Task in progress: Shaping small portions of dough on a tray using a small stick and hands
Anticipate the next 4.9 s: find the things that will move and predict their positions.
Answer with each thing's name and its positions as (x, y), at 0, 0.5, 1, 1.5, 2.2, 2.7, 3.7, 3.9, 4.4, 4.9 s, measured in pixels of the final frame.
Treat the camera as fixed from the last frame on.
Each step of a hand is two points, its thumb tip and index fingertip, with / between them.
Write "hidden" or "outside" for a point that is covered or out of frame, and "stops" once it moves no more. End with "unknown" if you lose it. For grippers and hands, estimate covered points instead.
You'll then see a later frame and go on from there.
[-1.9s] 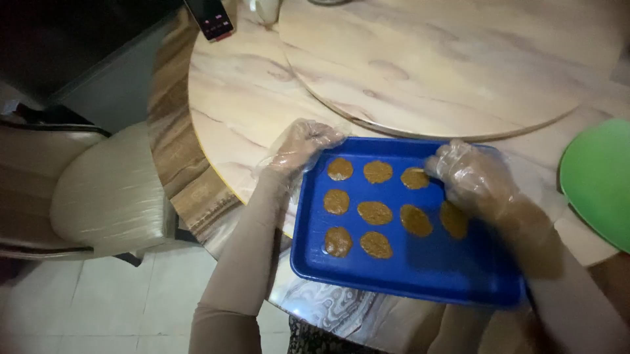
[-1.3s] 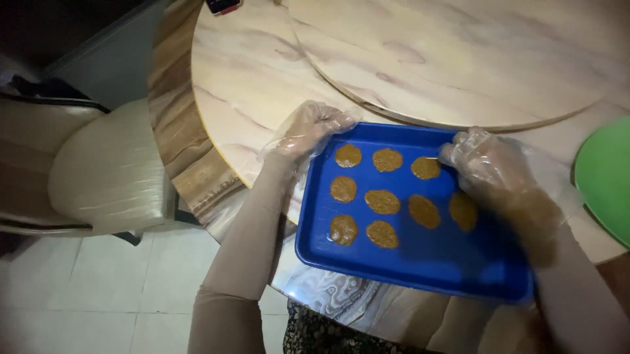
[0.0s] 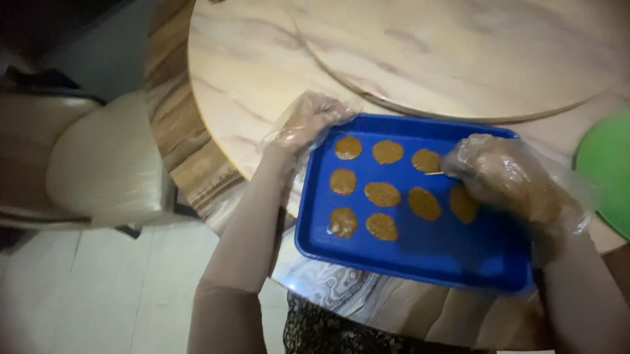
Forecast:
small wooden toothpick: (437, 173) (441, 168) (442, 163) (443, 158) (455, 169) (466, 167) (450, 168) (445, 170) (435, 208) (431, 220)
left hand: (355, 111)/(344, 126) (366, 121)/(355, 138) (371, 117)/(361, 131) (367, 118)/(356, 134) (364, 107)/(344, 128) (364, 107)/(334, 125) (361, 112)/(338, 128) (358, 112)/(348, 128) stops
right hand: (460, 179)/(443, 172) (462, 162)/(465, 161) (451, 158)/(453, 149) (453, 164)/(451, 161) (485, 180)/(471, 165) (490, 176)/(505, 186) (475, 164)/(475, 179) (467, 170)/(459, 177) (458, 219)/(455, 222) (455, 237)/(446, 224)

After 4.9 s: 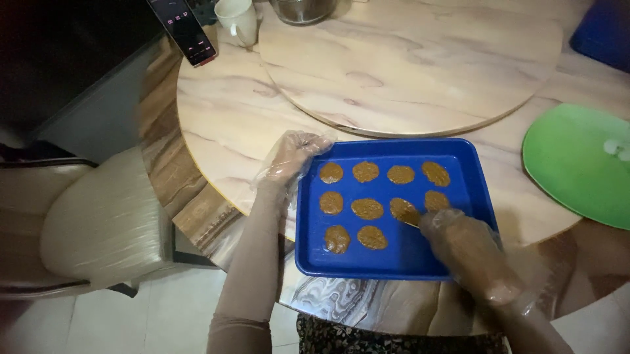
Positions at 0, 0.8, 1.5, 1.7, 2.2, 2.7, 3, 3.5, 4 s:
small wooden toothpick: (413, 225) (399, 189) (396, 182) (397, 179) (412, 174) (415, 182) (386, 218) (386, 249) (351, 247)
left hand: (333, 140)/(323, 156) (336, 145)/(333, 154) (339, 149)/(336, 155) (342, 149)/(339, 155) (340, 143)/(338, 150) (331, 150)/(328, 158) (339, 145)/(335, 158) (334, 147)/(327, 163) (334, 149)/(329, 161)
right hand: (436, 237)/(426, 227) (416, 187)/(418, 184) (412, 188)/(420, 190) (408, 182)/(409, 184) (423, 172)/(427, 165) (424, 179)/(425, 182) (402, 221)/(401, 220) (388, 246)/(398, 257) (359, 239)/(374, 238)

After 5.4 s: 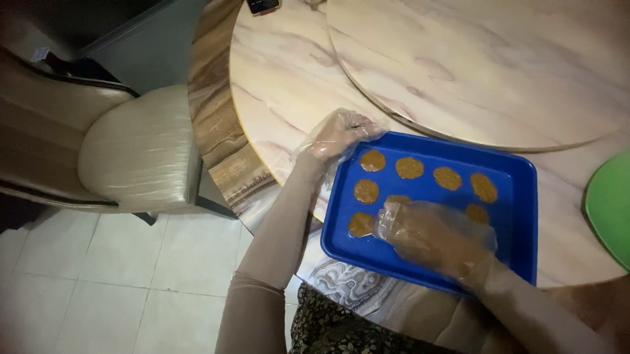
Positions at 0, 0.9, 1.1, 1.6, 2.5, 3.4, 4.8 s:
small wooden toothpick: (372, 233) (379, 222) (370, 241) (378, 245) (373, 219) (375, 210) (362, 239)
right hand: (387, 234)/(395, 238) (394, 224)/(404, 216) (399, 242)/(411, 233) (383, 247)/(396, 240) (372, 220)/(383, 224) (383, 213)/(392, 216) (382, 238)/(390, 256)

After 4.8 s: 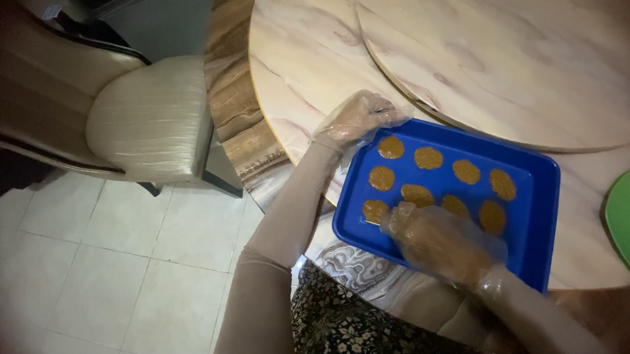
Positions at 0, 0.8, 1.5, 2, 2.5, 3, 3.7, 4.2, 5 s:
small wooden toothpick: (374, 223) (384, 206) (379, 215) (385, 211) (379, 208) (381, 210) (389, 210) (391, 215) (385, 224)
right hand: (396, 224)/(401, 243) (392, 216)/(400, 227) (391, 230)/(402, 224) (393, 238)/(408, 222) (381, 218)/(400, 229) (381, 211)/(399, 217) (392, 208)/(398, 205) (414, 230)/(419, 225) (405, 236)/(412, 228)

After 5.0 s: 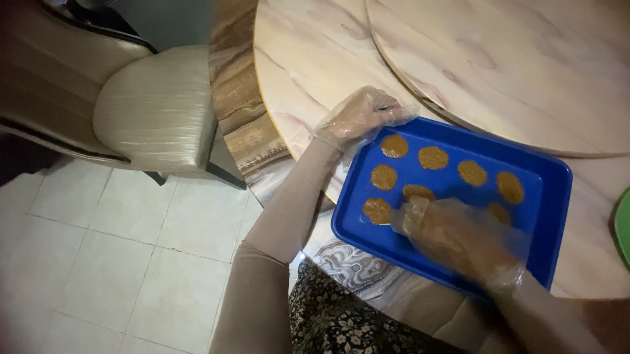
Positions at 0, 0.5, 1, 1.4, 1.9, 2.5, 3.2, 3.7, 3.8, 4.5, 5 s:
small wooden toothpick: (386, 224) (380, 221) (388, 215) (376, 209) (382, 208) (381, 220) (383, 224) (378, 216) (381, 218) (395, 213) (383, 200)
right hand: (405, 237)/(412, 229) (395, 236)/(407, 229) (386, 221)/(403, 221) (383, 217)/(400, 212) (391, 224)/(400, 212) (402, 233)/(403, 216) (379, 226)/(391, 224) (382, 217)/(397, 229) (395, 214)/(406, 228) (411, 215)/(420, 226) (391, 209)/(401, 219)

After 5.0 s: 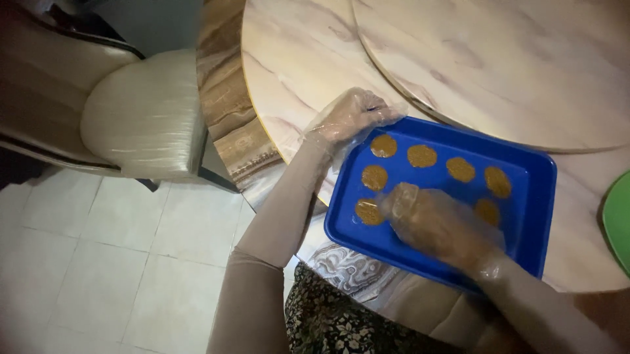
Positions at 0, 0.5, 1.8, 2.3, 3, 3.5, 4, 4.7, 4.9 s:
small wooden toothpick: (373, 205) (371, 205) (384, 211) (386, 218) (366, 212) (371, 227) (368, 226) (374, 222) (377, 223)
right hand: (382, 213)/(392, 222) (379, 218)/(388, 225) (386, 219)/(392, 222) (402, 231)/(405, 232) (381, 226)/(385, 224) (384, 226)/(387, 223) (385, 233)/(386, 228) (384, 230)/(395, 234) (396, 229)/(406, 233)

